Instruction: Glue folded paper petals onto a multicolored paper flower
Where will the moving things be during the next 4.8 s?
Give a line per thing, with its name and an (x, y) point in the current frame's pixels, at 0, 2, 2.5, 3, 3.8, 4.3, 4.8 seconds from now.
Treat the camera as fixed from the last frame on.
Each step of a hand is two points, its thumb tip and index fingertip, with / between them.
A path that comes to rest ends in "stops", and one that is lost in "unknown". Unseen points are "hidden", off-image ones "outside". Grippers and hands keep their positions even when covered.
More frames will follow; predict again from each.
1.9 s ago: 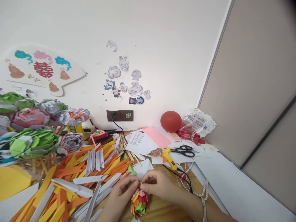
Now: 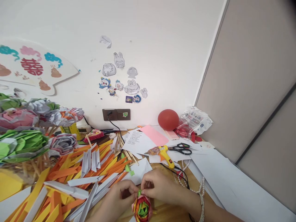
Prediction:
multicolored paper flower: (142, 208) (136, 186) (133, 185) (129, 184) (130, 187) (128, 180) (130, 182)
left hand: (138, 193)/(138, 198) (137, 192)/(138, 172) (134, 189)/(135, 171) (131, 187)/(131, 169) unknown
right hand: (142, 194)/(140, 192) (145, 177)/(142, 179) (142, 179)/(138, 170) (143, 184)/(133, 176) (147, 182)/(136, 178) (145, 185)/(134, 172) (162, 158)/(165, 147)

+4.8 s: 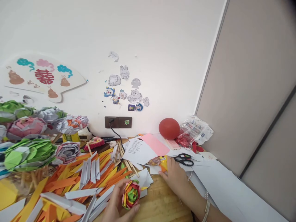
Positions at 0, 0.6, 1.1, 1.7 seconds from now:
multicolored paper flower: (131, 195) (127, 192) stops
yellow hot glue gun: (162, 163) (161, 160) (154, 170) (152, 170)
left hand: (137, 198)/(129, 181) (132, 194)/(126, 178) (131, 194)/(124, 179) (130, 193)/(123, 179)
right hand: (164, 169)/(166, 157) (161, 169)/(165, 152) (158, 177)/(158, 162) (158, 178)/(156, 166)

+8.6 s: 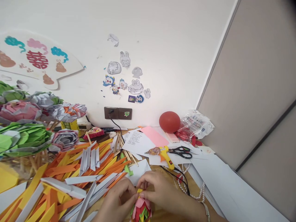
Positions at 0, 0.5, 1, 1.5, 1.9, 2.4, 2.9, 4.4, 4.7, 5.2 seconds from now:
multicolored paper flower: (142, 208) (142, 198) (133, 191) (132, 193) (130, 191) (130, 193) (130, 195) (133, 185) (136, 194) (140, 206)
left hand: (138, 192)/(135, 201) (140, 194)/(140, 189) (137, 199)/(134, 173) (140, 194)/(138, 181) (139, 192)/(130, 177) (138, 194)/(133, 183) (138, 195)/(134, 182) (139, 192)/(133, 172) (130, 179)/(134, 178) (142, 189)/(137, 196)
right hand: (142, 195)/(137, 192) (144, 185)/(141, 184) (140, 182)/(141, 180) (140, 188)/(135, 186) (140, 189)/(131, 182) (142, 195)/(131, 184) (143, 195)/(131, 187) (143, 174)/(142, 178) (141, 178)/(139, 180) (139, 190)/(134, 190)

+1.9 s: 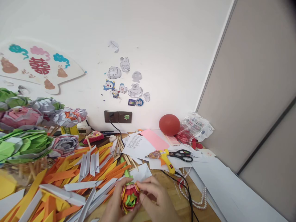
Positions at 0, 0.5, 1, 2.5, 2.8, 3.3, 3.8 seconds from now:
multicolored paper flower: (130, 197) (131, 199) (130, 201) (134, 190) (136, 200) (140, 213) (142, 217)
left hand: (139, 198)/(131, 182) (138, 200)/(133, 188) (138, 201)/(134, 187) (139, 197)/(133, 176) (130, 184)/(135, 183) (142, 194)/(138, 202) (141, 201)/(137, 207)
right hand: (140, 195)/(132, 187) (143, 201)/(132, 189) (144, 201)/(131, 193) (143, 179)/(143, 182) (142, 183)/(140, 185) (139, 196)/(135, 196) (141, 202)/(139, 200)

